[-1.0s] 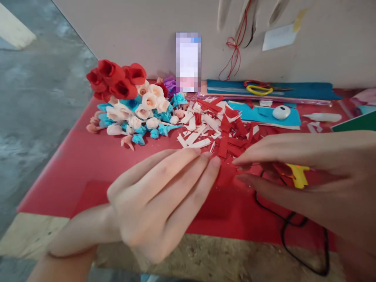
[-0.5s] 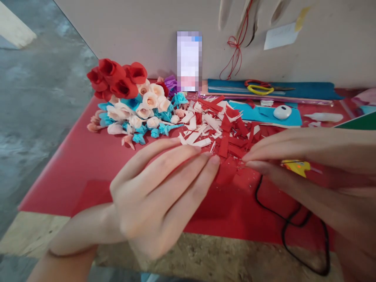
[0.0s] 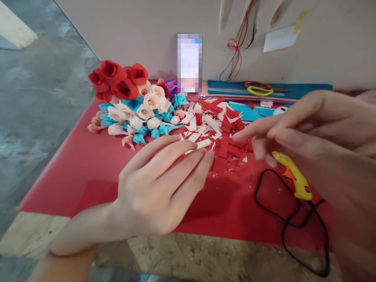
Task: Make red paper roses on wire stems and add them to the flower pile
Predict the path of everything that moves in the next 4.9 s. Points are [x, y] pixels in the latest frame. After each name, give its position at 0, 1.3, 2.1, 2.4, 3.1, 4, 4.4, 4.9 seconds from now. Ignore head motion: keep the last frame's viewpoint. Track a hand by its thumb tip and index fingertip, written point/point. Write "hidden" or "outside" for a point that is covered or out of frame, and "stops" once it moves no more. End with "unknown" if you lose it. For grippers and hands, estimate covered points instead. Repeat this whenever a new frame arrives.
red paper rose on wire stem: hidden [203, 160] [204, 162] [200, 157] [218, 173] [226, 193] [220, 200] [215, 173]
left hand: [200, 170]/[208, 158] [212, 163]/[223, 156] [209, 165]/[219, 160] [207, 159]/[217, 157] [223, 173]/[230, 167] [229, 194]/[235, 191] [224, 205]/[238, 205] [220, 180]/[228, 174]
right hand: [264, 133]/[268, 145] [238, 161]/[236, 146] [273, 150]/[285, 148] outside [232, 147]/[222, 146] [233, 153]/[220, 155] [232, 155]/[220, 157] [252, 140]/[234, 158]

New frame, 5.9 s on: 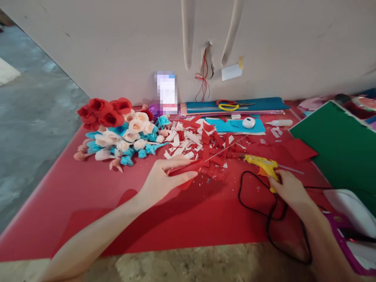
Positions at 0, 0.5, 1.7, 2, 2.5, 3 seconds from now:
red paper rose on wire stem: [187, 172] [184, 169] [179, 157] stops
yellow hot glue gun: [264, 164] [265, 163] [235, 154] [235, 144] [235, 139] [239, 139]
left hand: [196, 172]/[197, 166] [193, 169]/[191, 162] [185, 156]/[184, 149] stops

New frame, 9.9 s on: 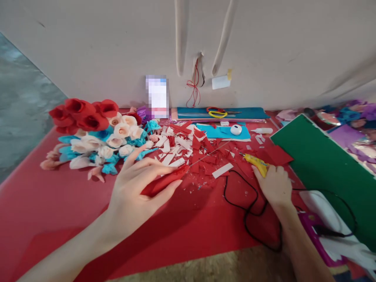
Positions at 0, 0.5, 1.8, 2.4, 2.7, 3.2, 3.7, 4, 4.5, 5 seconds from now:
red paper rose on wire stem: [164, 182] [178, 200] [179, 219] [181, 220] [182, 221] [183, 223] [182, 215] [181, 210] [180, 205] [195, 174]
left hand: [176, 176]/[173, 177] [190, 204]/[190, 196] [197, 227]/[197, 222] [198, 230]/[198, 224] [199, 233]/[203, 228] [203, 232]/[209, 234] [198, 226]/[204, 223] [190, 213]/[200, 207] [191, 215]/[200, 191] [196, 197]/[202, 201]
right hand: [255, 167]/[264, 167] [204, 202]/[200, 187] [207, 230]/[196, 208] [208, 232]/[211, 207] [209, 237]/[208, 211] [209, 240]/[201, 224] [219, 224]/[218, 203] [207, 186]/[202, 196] [194, 219]/[199, 226] [202, 195]/[199, 218]

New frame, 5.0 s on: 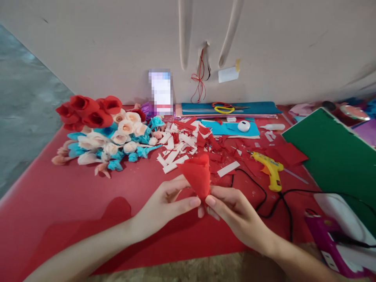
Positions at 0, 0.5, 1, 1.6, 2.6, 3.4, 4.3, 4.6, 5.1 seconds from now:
red paper rose on wire stem: [198, 174] [193, 175] [197, 177] [192, 173] [196, 179] [194, 181] [195, 175] [213, 194] [213, 194]
left hand: [199, 198]/[206, 203] [196, 195]/[201, 207] [199, 199]/[203, 209] [196, 196]/[203, 202] [199, 203]/[208, 208] [200, 204]/[207, 197] [200, 199]/[205, 190] [208, 217]/[211, 206] [209, 220]/[210, 211]
right hand: [206, 197]/[203, 221] [202, 200]/[197, 221] [200, 200]/[198, 220] [199, 201]/[199, 224] [207, 200]/[199, 227] [211, 198]/[206, 200] [234, 171]/[234, 180] [229, 164]/[239, 182] [215, 170]/[218, 175]

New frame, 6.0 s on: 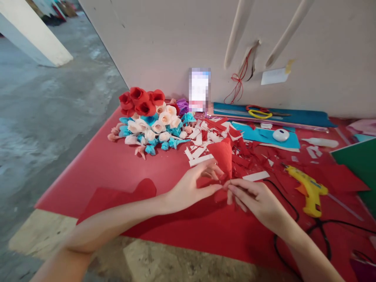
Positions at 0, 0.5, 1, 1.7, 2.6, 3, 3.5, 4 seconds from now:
red paper rose on wire stem: [222, 157] [241, 149] [241, 151] [243, 151] [243, 151] [244, 150] [247, 150] [249, 149]
long white paper strip: [201, 160] [201, 160] [201, 160] [201, 160] [201, 160] [209, 166] [217, 169] [217, 169]
left hand: [219, 184]/[220, 165] [182, 172]/[175, 156] [188, 181]/[183, 161] [198, 183]/[201, 167] [171, 143]/[171, 142] [193, 159]/[195, 150] [204, 161]/[205, 152] [205, 149]/[206, 142]
right hand: [230, 187]/[226, 199] [240, 185]/[231, 189] [241, 190]/[234, 196] [241, 189]/[235, 196] [244, 189]/[238, 198] [245, 189]/[242, 204] [246, 189]/[246, 206] [247, 189]/[251, 207]

